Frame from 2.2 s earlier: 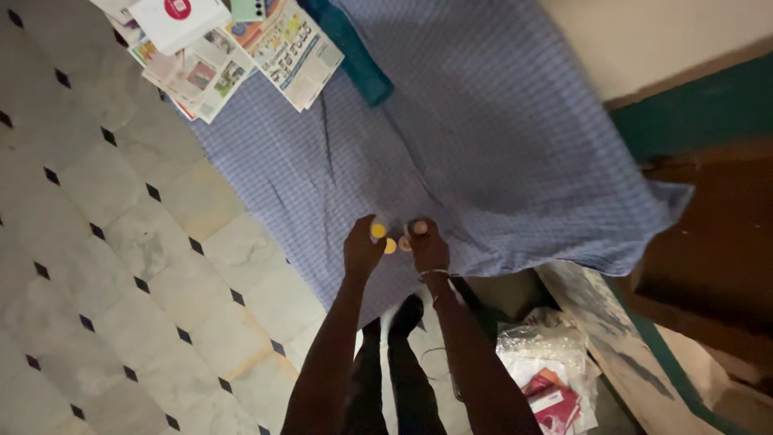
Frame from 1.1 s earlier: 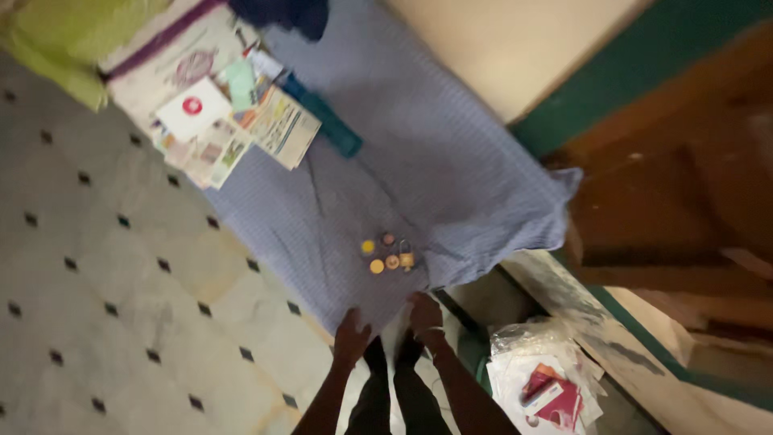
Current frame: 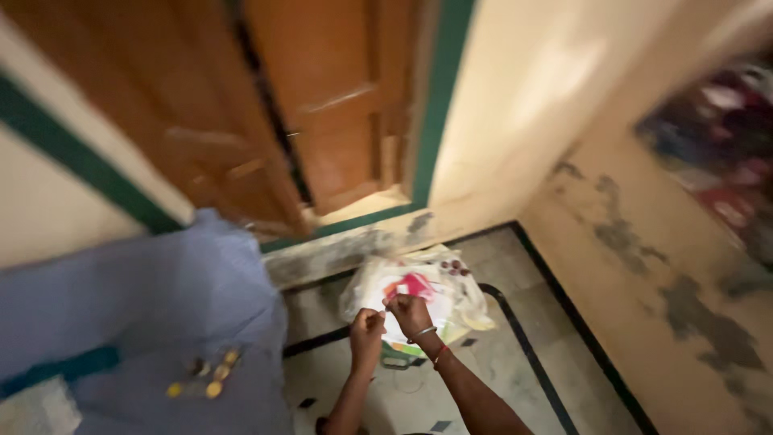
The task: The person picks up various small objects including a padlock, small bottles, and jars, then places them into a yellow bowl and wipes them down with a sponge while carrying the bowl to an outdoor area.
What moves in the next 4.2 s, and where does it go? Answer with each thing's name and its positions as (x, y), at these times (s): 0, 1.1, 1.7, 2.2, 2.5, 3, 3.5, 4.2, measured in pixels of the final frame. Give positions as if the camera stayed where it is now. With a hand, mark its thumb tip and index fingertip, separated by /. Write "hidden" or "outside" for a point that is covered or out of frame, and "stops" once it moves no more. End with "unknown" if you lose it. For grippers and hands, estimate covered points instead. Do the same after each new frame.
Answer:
clear bottle with green cap: hidden (740, 150) (740, 150) (740, 150) (740, 150) (740, 150) (739, 155) (757, 150)
left hand: (382, 314)/(379, 320) (645, 272)/(643, 273) (694, 215)/(691, 216) (723, 212)/(725, 210) (712, 200)/(707, 190) (693, 199)/(679, 181) (691, 195)/(686, 188) (709, 190)/(703, 178)
right hand: (385, 300)/(389, 309) (690, 279)/(698, 303) (735, 222)/(740, 241) outside outside (745, 181)/(749, 184) (742, 176)/(751, 173) (747, 169)/(756, 165)

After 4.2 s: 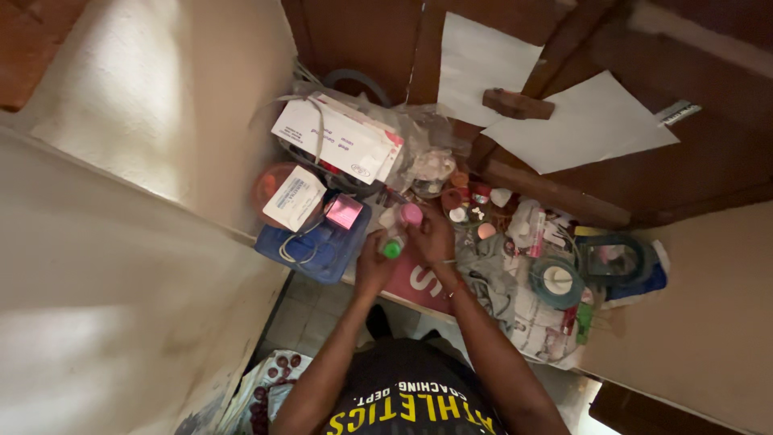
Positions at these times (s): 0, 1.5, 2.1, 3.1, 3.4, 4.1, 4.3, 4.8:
clear bottle with green cap: (391, 248) (398, 237) (396, 244) (389, 245) (383, 245) (392, 283) (400, 309) (357, 412)
pink-capped powder bottle: (411, 215) (415, 227) (415, 231) (406, 226) (410, 233) (429, 267) (434, 284) (394, 364)
red printed tube: (413, 202) (413, 202) (413, 202) (410, 206) (410, 211) (415, 229) (414, 239) (359, 306)
left hand: (397, 252)/(383, 232) (404, 249)/(389, 224) (412, 252)/(397, 236) (406, 252)/(391, 234) (402, 257)/(390, 235) (410, 275)/(396, 267) (413, 290)/(396, 283) (370, 357)/(350, 352)
right hand: (407, 225)/(413, 206) (464, 219)/(453, 223) (417, 245)/(422, 225) (400, 236)/(404, 218) (407, 246)/(407, 226) (422, 279)/(425, 255) (426, 289)/(426, 266) (388, 366)/(380, 339)

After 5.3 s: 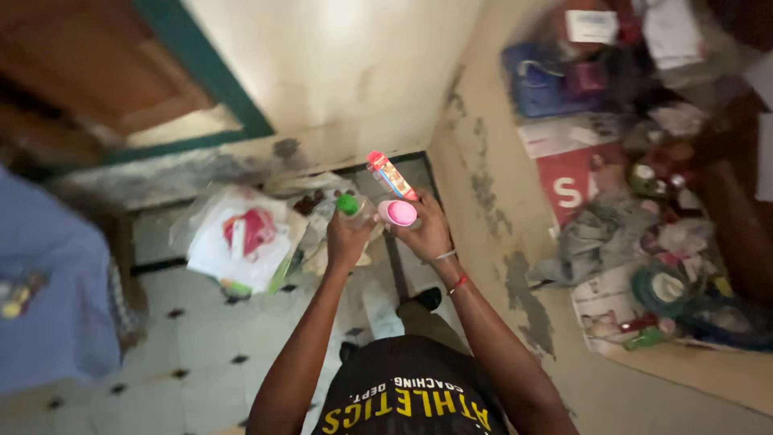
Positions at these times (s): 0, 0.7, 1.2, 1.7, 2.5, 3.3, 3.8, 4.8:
clear bottle with green cap: (351, 209) (109, 402) outside outside outside outside outside outside
pink-capped powder bottle: (399, 214) (188, 352) (53, 411) outside outside outside (7, 344) (14, 338)
red printed tube: (391, 178) (165, 319) (30, 398) outside outside outside (6, 328) (7, 326)
left hand: (377, 219)/(358, 203) (179, 347)/(158, 345) (58, 409)/(45, 412) outside outside outside (8, 353)/outside (23, 362)/outside
right hand: (387, 227)/(395, 203) (208, 359)/(191, 333) (91, 408)/(65, 398) outside outside outside (28, 347)/(14, 333) (37, 336)/(30, 313)

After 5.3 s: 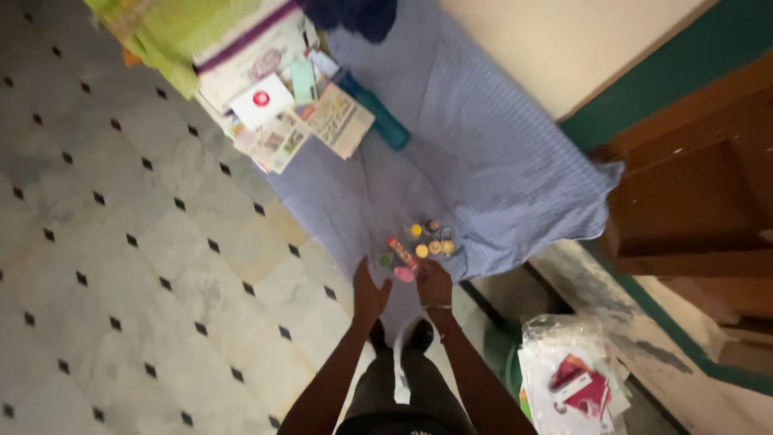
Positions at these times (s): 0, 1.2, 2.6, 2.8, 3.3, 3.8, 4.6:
left hand: (390, 280)/(366, 254) (575, 386)/(572, 377) outside outside outside outside outside
right hand: (420, 270)/(419, 262) (585, 366)/(580, 354) outside outside outside outside outside

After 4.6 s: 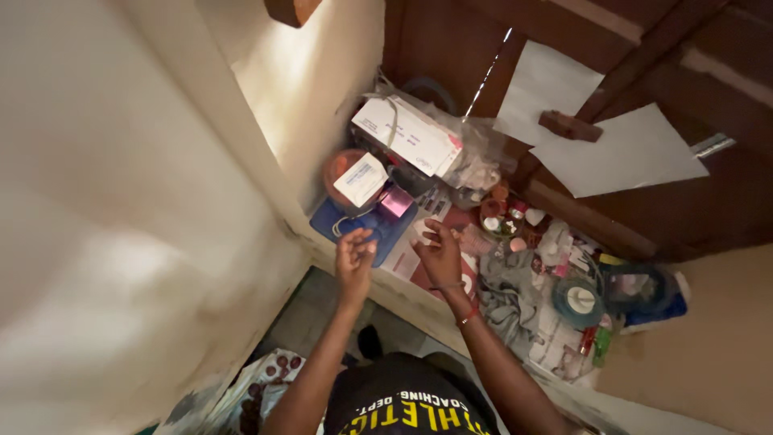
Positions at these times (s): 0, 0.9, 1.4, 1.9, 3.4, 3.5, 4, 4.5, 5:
yellow plastic bowl: (499, 222) (490, 233) (465, 251) (454, 264) (457, 258) (456, 258) (453, 257) (461, 264) (471, 272)
small red jar with silver rim: (517, 211) (504, 215) (478, 233) (463, 240) (482, 231) stops
small red printed container: hidden (485, 215) (459, 240) (447, 251) (451, 249) (449, 249) (444, 248) (454, 257) (487, 261)
small vial with white cap: (490, 224) (485, 235) (470, 261) (461, 269) (465, 265) (462, 266) (458, 264) (467, 272) (475, 261)
grey cloth: (508, 294) (508, 294) (508, 294) (508, 294) (508, 294) (508, 294) (527, 302) (551, 305) (551, 305)
left hand: (371, 246)/(361, 232) (449, 264)/(448, 258) (465, 266)/(447, 232) (437, 260)/(431, 243) (461, 278)/(454, 233) (460, 278)/(451, 232) (454, 278)/(444, 225) (460, 288)/(452, 234) (466, 291)/(484, 243)
right hand: (414, 241)/(426, 223) (483, 249)/(489, 248) (470, 276)/(474, 272) (463, 284)/(469, 281) (474, 253)/(477, 246) (475, 253)/(476, 247) (477, 289)/(487, 270) (489, 285)/(496, 273) (480, 274)/(477, 263)

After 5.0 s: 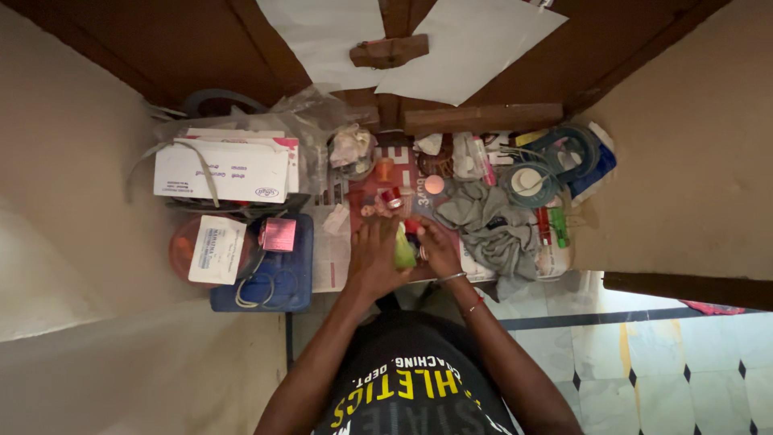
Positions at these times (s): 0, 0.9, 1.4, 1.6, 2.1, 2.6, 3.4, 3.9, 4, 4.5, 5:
yellow plastic bowl: (402, 248) (377, 243) (382, 245) (379, 235) (382, 237) (368, 240) (367, 244) (371, 247) (374, 247) (373, 243) (370, 240)
small red printed container: (412, 226) (412, 220) (412, 220) (419, 211) stops
small vial with white cap: (397, 240) (396, 213) stops
left hand: (408, 268)/(396, 214) (385, 263)/(371, 219) (388, 262)/(383, 219) (389, 256)/(378, 211) (381, 263)/(392, 224) (374, 263)/(355, 232) (380, 264)/(341, 238) (381, 265)/(354, 250) (382, 264)/(358, 251) (383, 263)/(360, 248) (383, 261)/(357, 242)
right hand: (418, 230)/(410, 218) (430, 244)/(421, 224) (397, 244)/(399, 228) (410, 238)/(413, 221) (412, 272)/(417, 243) (413, 254)/(414, 231) (412, 239)/(412, 226) (393, 253)/(401, 236) (386, 253)/(401, 233) (394, 244)/(405, 229) (408, 241)/(411, 226)

